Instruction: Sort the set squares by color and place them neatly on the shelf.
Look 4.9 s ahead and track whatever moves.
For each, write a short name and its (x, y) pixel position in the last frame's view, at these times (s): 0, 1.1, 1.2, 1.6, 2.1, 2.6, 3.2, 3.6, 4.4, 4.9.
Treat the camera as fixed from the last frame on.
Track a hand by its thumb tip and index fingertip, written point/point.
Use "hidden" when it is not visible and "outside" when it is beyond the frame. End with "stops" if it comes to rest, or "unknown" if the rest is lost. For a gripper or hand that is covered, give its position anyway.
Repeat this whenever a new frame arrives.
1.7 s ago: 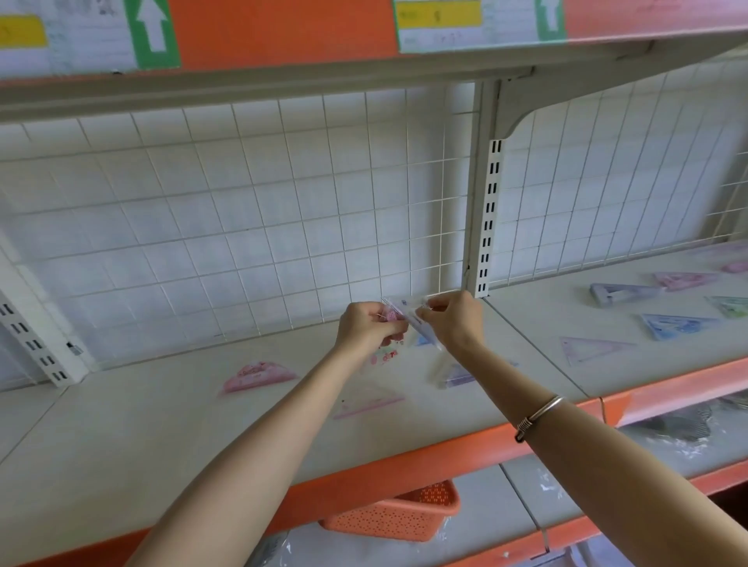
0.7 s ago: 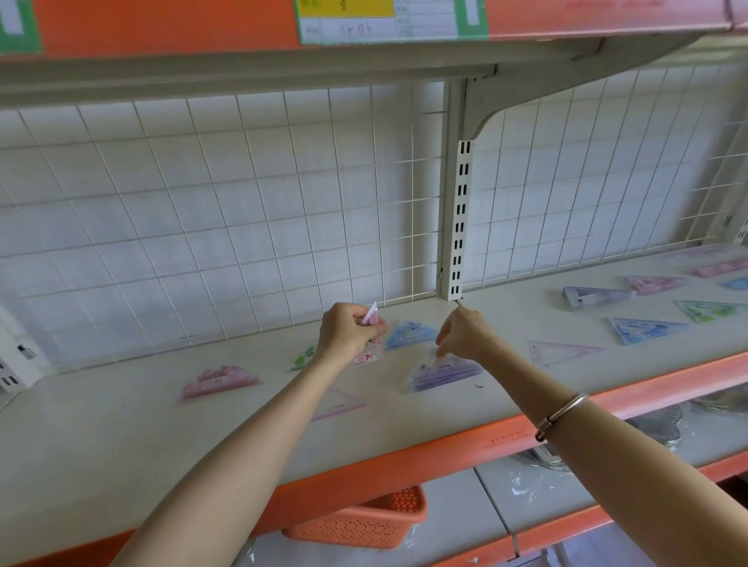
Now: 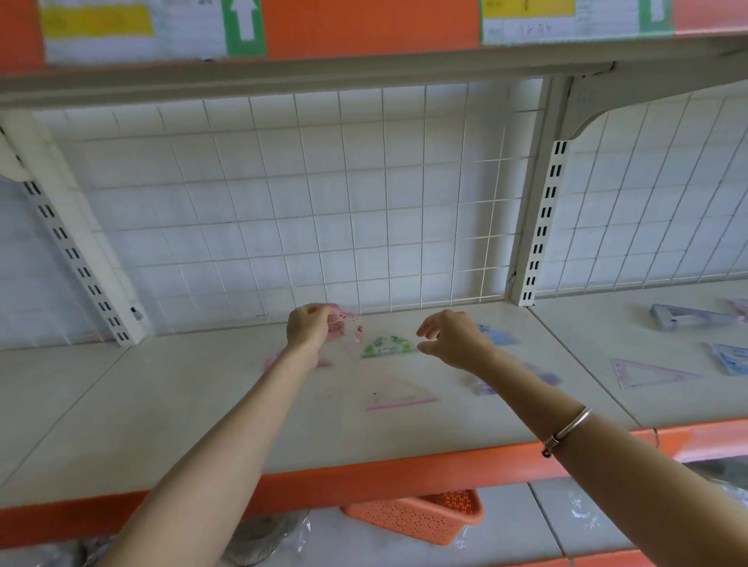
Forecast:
pink patterned set square: (346, 329) (285, 353) (284, 352) hidden hidden hidden hidden hidden hidden hidden
stack of pink set squares: (276, 362) (276, 362) (276, 362) (289, 358) stops
left hand: (330, 313)/(338, 310) (264, 354)/(258, 345) (263, 351)/(258, 345) (270, 356)/(259, 353) (288, 362)/(276, 358) (288, 363)/(276, 353) (281, 357)/(289, 339) (284, 360)/(284, 355) (283, 367)/(280, 340) (279, 378)/(280, 354)
right hand: (420, 343)/(419, 332) (320, 355)/(324, 341) (315, 356)/(322, 340) (308, 361)/(316, 345) (314, 354)/(313, 341) (314, 356)/(306, 340) (302, 367)/(294, 336) (312, 357)/(300, 355) (306, 360)/(303, 347) (309, 356)/(317, 352)

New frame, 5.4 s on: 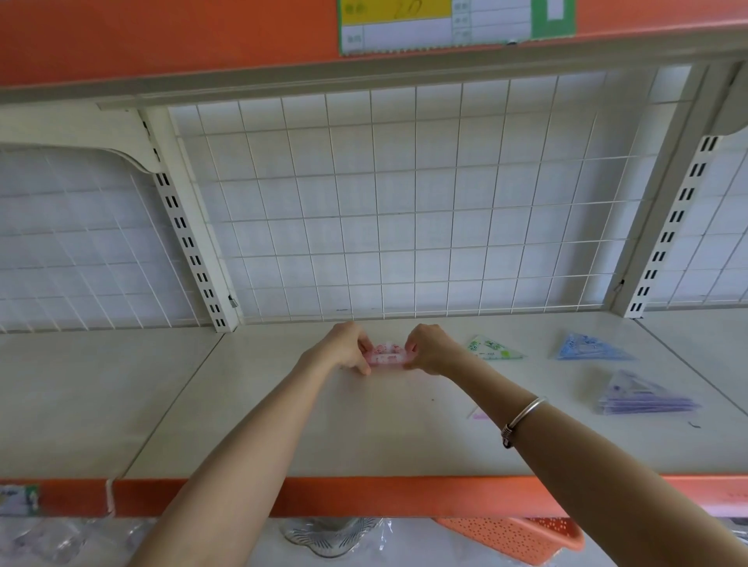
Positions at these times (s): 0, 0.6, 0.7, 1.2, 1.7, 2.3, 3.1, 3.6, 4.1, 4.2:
green patterned set squares: (491, 350) (491, 350) (491, 350) (491, 350) (491, 350) (491, 350) (492, 346) (499, 345) (494, 334) (494, 332)
left hand: (368, 375)/(372, 352) (363, 375)/(367, 352) (361, 374)/(367, 353) (361, 373)/(366, 348) (395, 345)/(396, 321) (485, 358)/(463, 327) (465, 349)/(472, 329) (470, 346)/(476, 331) (465, 339)/(468, 325) (470, 340)/(469, 322)
right hand: (403, 364)/(410, 352) (407, 367)/(411, 351) (408, 365)/(409, 351) (407, 365)/(409, 349) (459, 339)/(456, 326) (503, 351)/(499, 331) (515, 348)/(502, 338) (524, 355)/(501, 332) (515, 348)/(504, 318) (514, 348)/(506, 320)

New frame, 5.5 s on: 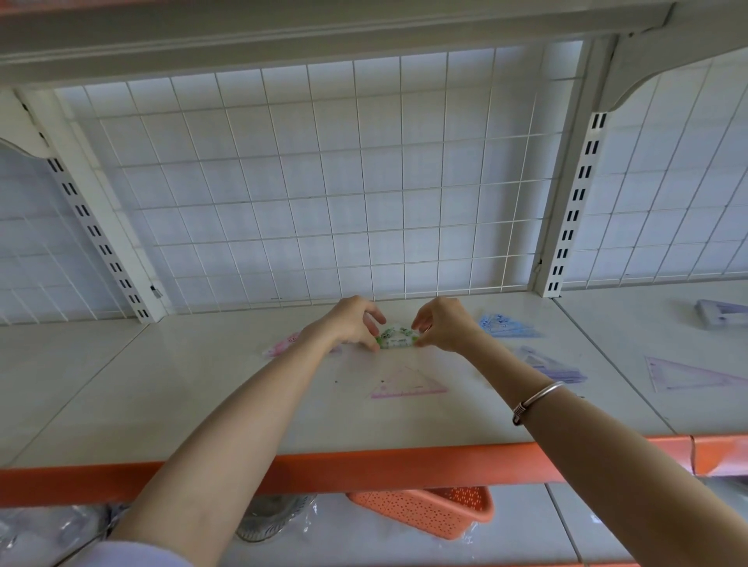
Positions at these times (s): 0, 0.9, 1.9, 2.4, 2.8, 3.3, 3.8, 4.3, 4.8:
clear pink-edged set square: (407, 385) (407, 385) (402, 387) (435, 393) stops
left hand: (379, 352)/(385, 325) (383, 340)/(387, 322) (360, 364)/(368, 353) (386, 355)/(394, 342) (506, 363)/(489, 342) (533, 383)/(490, 341) (531, 387)/(499, 358) (538, 394)/(505, 360) (534, 377)/(531, 347)
right hand: (415, 343)/(415, 328) (418, 343)/(418, 325) (422, 379)/(409, 376) (432, 363)/(420, 358) (514, 350)/(510, 330) (540, 371)/(544, 359) (543, 383)/(552, 381) (544, 393)/(550, 376) (532, 385)/(538, 363)

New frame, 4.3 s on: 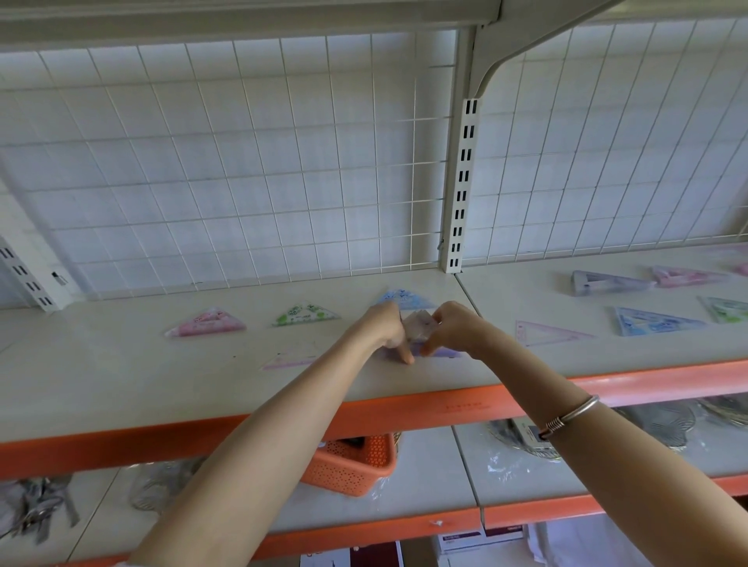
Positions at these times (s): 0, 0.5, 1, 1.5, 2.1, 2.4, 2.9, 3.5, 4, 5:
stack of purple set squares: (422, 333) (414, 326) (415, 323) (411, 320) (408, 326) (407, 326) (411, 328) (413, 320) (414, 326) (423, 325)
left hand: (416, 357)/(396, 329) (412, 342)/(411, 316) (403, 334)/(406, 303) (398, 316)/(397, 309) (400, 357)/(396, 310) (403, 346)/(401, 316) (409, 345)/(403, 307) (418, 335)/(408, 306) (394, 319)/(405, 311) (418, 333)/(421, 311)
right hand: (420, 356)/(430, 341) (409, 349)/(416, 330) (421, 339)/(417, 331) (422, 334)/(416, 313) (419, 341)/(429, 334) (414, 345)/(429, 337) (425, 343)/(424, 326) (419, 341)/(415, 316) (416, 336)/(419, 317) (418, 328)/(414, 319)

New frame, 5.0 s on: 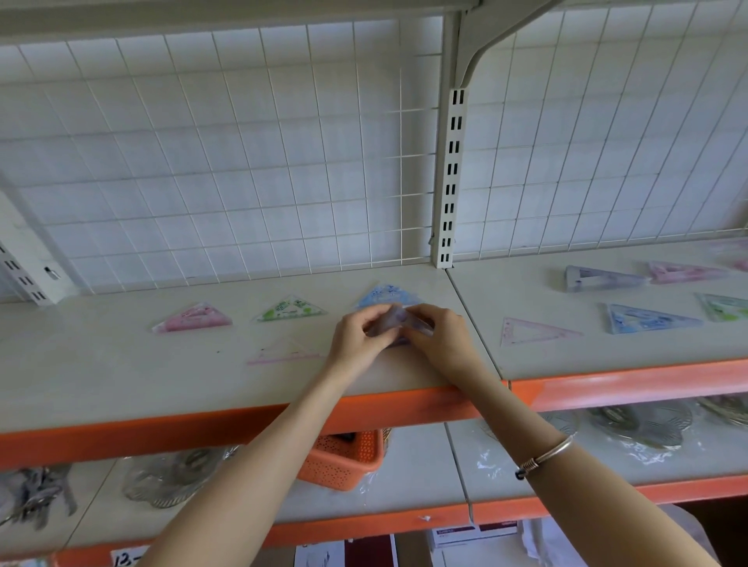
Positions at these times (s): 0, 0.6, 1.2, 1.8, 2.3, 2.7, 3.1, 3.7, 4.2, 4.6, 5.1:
left hand: (401, 329)/(404, 307) (396, 319)/(388, 301) (385, 326)/(384, 304) (385, 323)/(384, 307) (381, 318)/(374, 309) (393, 330)/(381, 316) (382, 353)/(380, 316) (385, 352)/(381, 318) (382, 351)/(383, 310) (377, 353)/(382, 305) (381, 354)/(383, 302)
right hand: (402, 325)/(399, 315) (401, 332)/(403, 321) (407, 332)/(409, 312) (408, 331)/(411, 325) (417, 334)/(407, 319) (414, 336)/(409, 313) (418, 342)/(411, 311) (418, 345)/(411, 312) (416, 344)/(411, 308) stops

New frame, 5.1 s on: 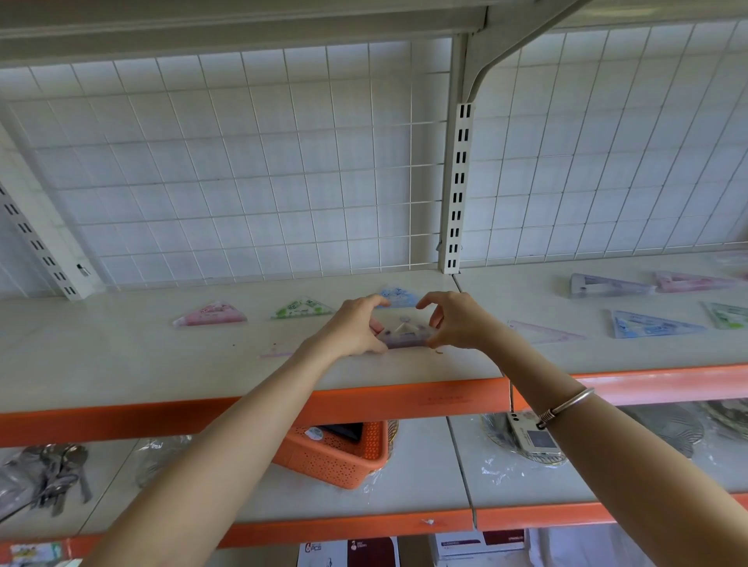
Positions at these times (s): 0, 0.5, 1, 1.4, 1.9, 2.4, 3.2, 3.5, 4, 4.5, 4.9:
blue patterned set squares: (399, 297) (399, 297) (394, 297) (397, 295) (397, 294) (398, 289) (399, 289) (399, 287) (401, 282) (399, 279) (399, 275)
left hand: (388, 351)/(390, 303) (366, 293)/(367, 279) (382, 310)/(374, 286) (389, 316)/(375, 301) (388, 313)/(373, 296) (390, 311)/(379, 299) (388, 286)/(386, 285) (390, 288)/(386, 282) (386, 286)/(383, 282) (383, 280)/(384, 267) (380, 272)/(377, 283)
right hand: (426, 345)/(417, 307) (423, 297)/(422, 287) (409, 305)/(414, 287) (407, 312)/(421, 291) (406, 311)/(416, 297) (407, 309)/(413, 297) (417, 283)/(410, 295) (416, 285)/(411, 282) (418, 293)/(411, 270) stops

